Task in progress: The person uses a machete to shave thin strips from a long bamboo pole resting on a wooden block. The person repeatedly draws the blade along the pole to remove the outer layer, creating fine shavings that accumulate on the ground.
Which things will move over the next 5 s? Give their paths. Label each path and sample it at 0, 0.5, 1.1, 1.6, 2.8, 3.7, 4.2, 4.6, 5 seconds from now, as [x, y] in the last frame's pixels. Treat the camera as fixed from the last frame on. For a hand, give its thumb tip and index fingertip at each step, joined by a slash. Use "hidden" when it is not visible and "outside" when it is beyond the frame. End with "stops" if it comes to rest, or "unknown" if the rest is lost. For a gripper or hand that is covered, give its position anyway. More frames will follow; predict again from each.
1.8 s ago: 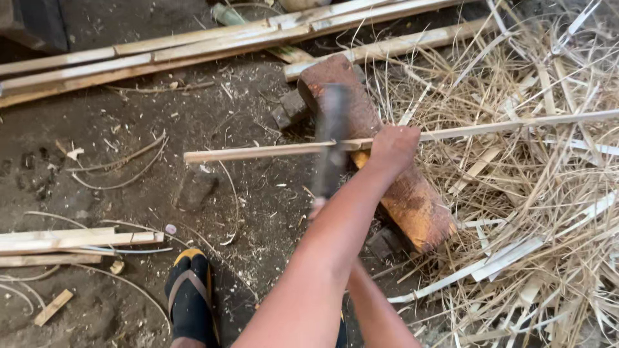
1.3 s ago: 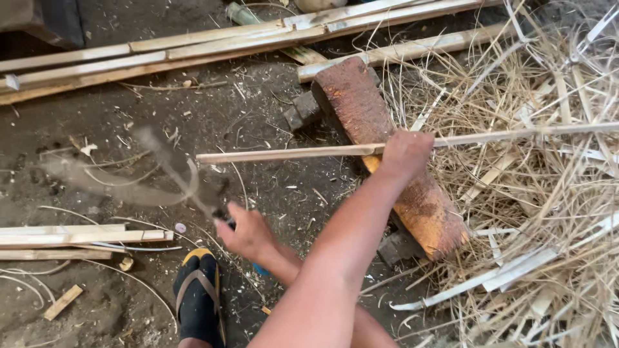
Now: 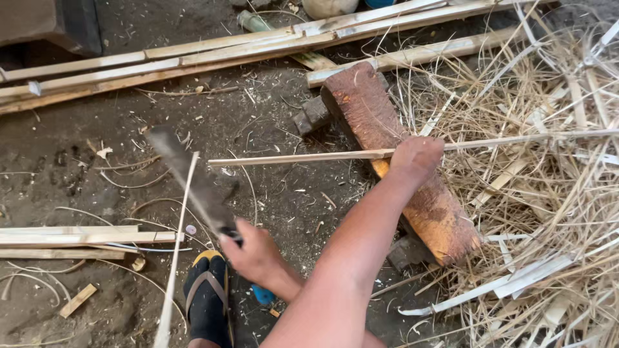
machete with blue handle: [208, 203] [373, 159] [323, 181] [339, 168] [269, 168] [263, 194] [370, 227] [456, 316] [424, 303]
long bamboo slat: [474, 144] [487, 132] [477, 144] [486, 132] [483, 133] [493, 119] [544, 95] outside outside
left hand: [421, 156]/[425, 159] [447, 147]/[443, 140] [443, 149]/[438, 145] [445, 155]/[443, 151] [441, 144]/[438, 143] [448, 132]/[442, 131] [359, 131]/[360, 117] [273, 193]/[267, 187] [336, 257]/[328, 274]
right hand: [228, 238]/[235, 243] [343, 227]/[352, 213] [289, 212]/[291, 214] [323, 218]/[327, 216] [271, 202]/[275, 206] [271, 237]/[272, 237] [351, 254]/[356, 255] outside/[447, 336] outside

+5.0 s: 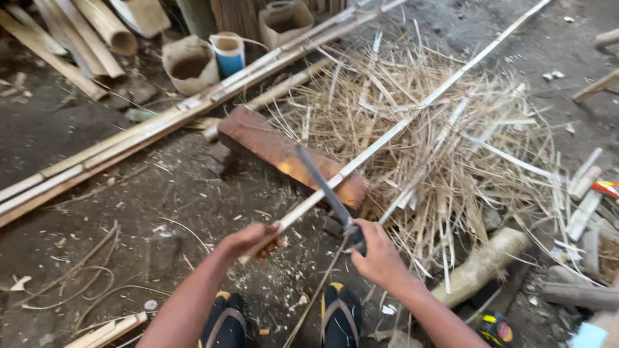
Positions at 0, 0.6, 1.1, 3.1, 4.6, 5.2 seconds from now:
machete with blue handle: [339, 208] [343, 218] [336, 230] [395, 178] [386, 201] [365, 215]
long bamboo slat: [401, 126] [388, 139] [385, 146] [350, 162] [336, 137] [356, 163]
left hand: [280, 231]/[281, 248] [260, 251]/[253, 253] [260, 257]/[253, 257] [207, 284]/[197, 286] [257, 178]/[251, 186] [280, 233]/[273, 233]
right hand: [357, 254]/[361, 228] [339, 252]/[357, 248] [347, 249]/[358, 253] [378, 216]/[385, 217] [397, 224]/[415, 226] [365, 239]/[372, 249]

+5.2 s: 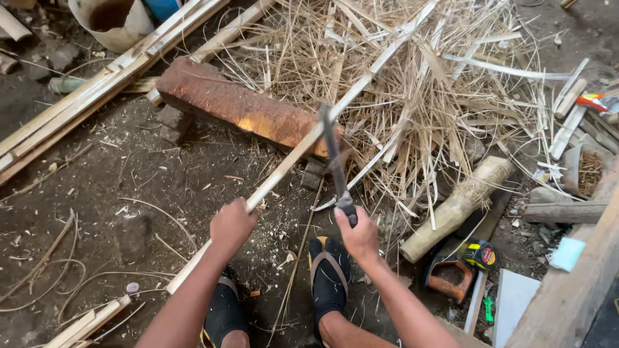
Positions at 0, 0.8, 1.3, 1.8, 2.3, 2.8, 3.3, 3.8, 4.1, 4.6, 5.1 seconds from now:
machete with blue handle: [339, 179] [275, 217] [275, 222] [325, 178] [311, 182] [273, 233] [290, 187] [272, 225] [343, 151] [331, 158] [327, 174]
long bamboo slat: [324, 124] [293, 147] [290, 173] [286, 172] [274, 178] [278, 184] [258, 190] [261, 186] [255, 193] [257, 186] [272, 191]
left hand: [253, 211]/[246, 212] [187, 281]/[177, 286] [214, 258]/[206, 262] [194, 272]/[188, 275] [200, 273]/[194, 277] [195, 273]/[186, 282] [227, 233]/[215, 235] [184, 273]/[173, 277] [174, 283]/[161, 284] [208, 258]/[206, 256] [203, 267]/[202, 266]
right hand: [343, 204]/[350, 212] [313, 224]/[328, 211] [297, 240]/[315, 223] [319, 209]/[333, 206] [315, 217]/[330, 215] [307, 243]/[319, 225] [312, 214]/[330, 214] [309, 226]/[324, 212] [350, 180]/[364, 172] [331, 203]/[345, 195] [328, 204]/[340, 202]

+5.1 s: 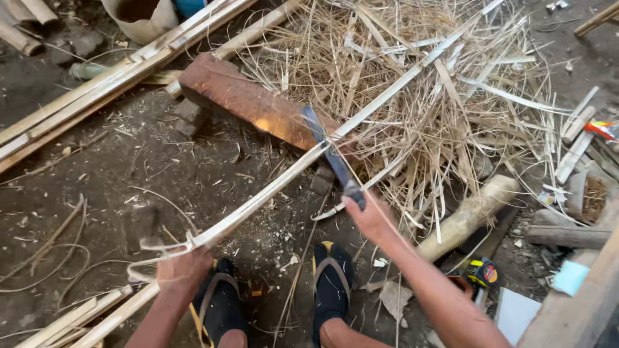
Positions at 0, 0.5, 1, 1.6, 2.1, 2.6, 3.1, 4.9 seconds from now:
machete with blue handle: [340, 171] [312, 187] [351, 157] [297, 212] [306, 185] [286, 217] [315, 177] [328, 166]
long bamboo slat: [280, 182] [277, 186] [270, 183] [278, 179] [266, 184] [255, 188] [240, 199] [241, 197]
left hand: [205, 250]/[204, 248] [204, 258]/[195, 252] [227, 227]/[214, 226] [198, 245]/[196, 245] [219, 229]/[215, 226] [206, 236]/[204, 236] [165, 267]/[168, 261] [198, 240]/[186, 235]
right hand: [339, 200]/[349, 200] [327, 212]/[340, 210] [352, 187]/[362, 195] [329, 223]/[342, 212] [326, 213]/[338, 212] [324, 224]/[335, 214] [333, 209]/[349, 207] [337, 197]/[349, 204]

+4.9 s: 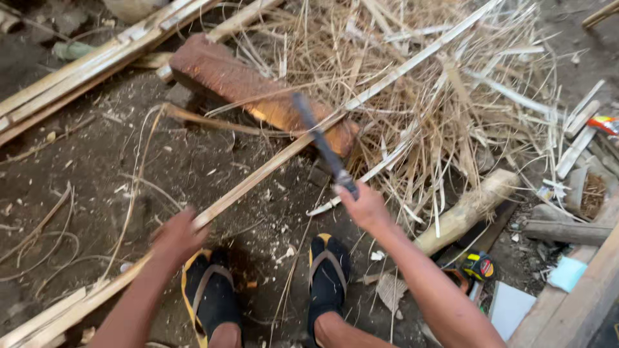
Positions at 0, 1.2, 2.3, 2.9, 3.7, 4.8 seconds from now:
machete with blue handle: [331, 159] [302, 188] [344, 148] [349, 144] [293, 212] [329, 162]
long bamboo slat: [242, 189] [244, 195] [221, 193] [225, 186] [230, 213] [206, 208]
folded thin bamboo shaving: [164, 109] [202, 153] [122, 129] [182, 132] stops
left hand: [198, 233]/[186, 228] [202, 236]/[193, 241] [130, 275]/[117, 275] [208, 214]/[200, 218] [232, 211]/[221, 215] [179, 236]/[166, 234]
right hand: [339, 191]/[352, 198] [320, 214]/[334, 215] [339, 195]/[353, 190] [341, 181]/[360, 181] [327, 214]/[344, 199] [337, 192]/[350, 194]

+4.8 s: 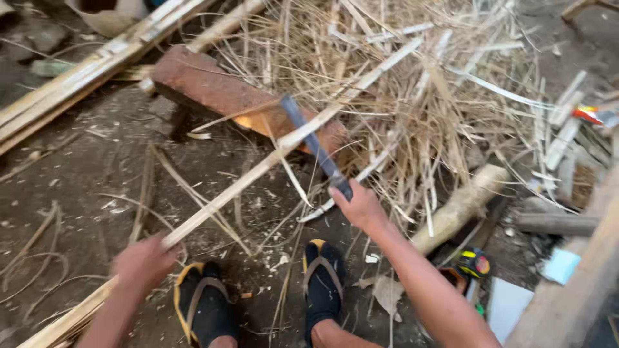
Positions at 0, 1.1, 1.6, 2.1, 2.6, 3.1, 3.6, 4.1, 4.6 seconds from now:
machete with blue handle: [324, 161] [296, 189] [300, 188] [350, 149] [415, 142] [352, 171] [354, 181] [291, 209] [284, 217]
long bamboo slat: [203, 215] [189, 235] [187, 240] [169, 244] [152, 259] [173, 237] stops
long pale bamboo shaving: hidden [257, 171] [257, 171] [254, 180] [302, 161] [319, 141] [308, 218] [369, 133] [369, 133]
folded thin bamboo shaving: [152, 148] [152, 148] [152, 148] [152, 148] [152, 148] [152, 148] [152, 148] [88, 191] [74, 183]
left hand: [178, 244]/[165, 243] [210, 228]/[198, 238] [194, 231]/[187, 238] [174, 253]/[164, 248] [133, 274]/[121, 275] [239, 234]/[269, 198] [247, 237]/[243, 240] [140, 228]/[83, 227] [117, 217]/[108, 219]
right hand: [332, 191]/[347, 193] [325, 211]/[335, 211] [332, 217]/[344, 205] [339, 200]/[350, 192] [391, 158]/[400, 176] [355, 191]/[360, 206] [359, 194]/[353, 210] [305, 230]/[309, 244] [295, 236]/[300, 249]

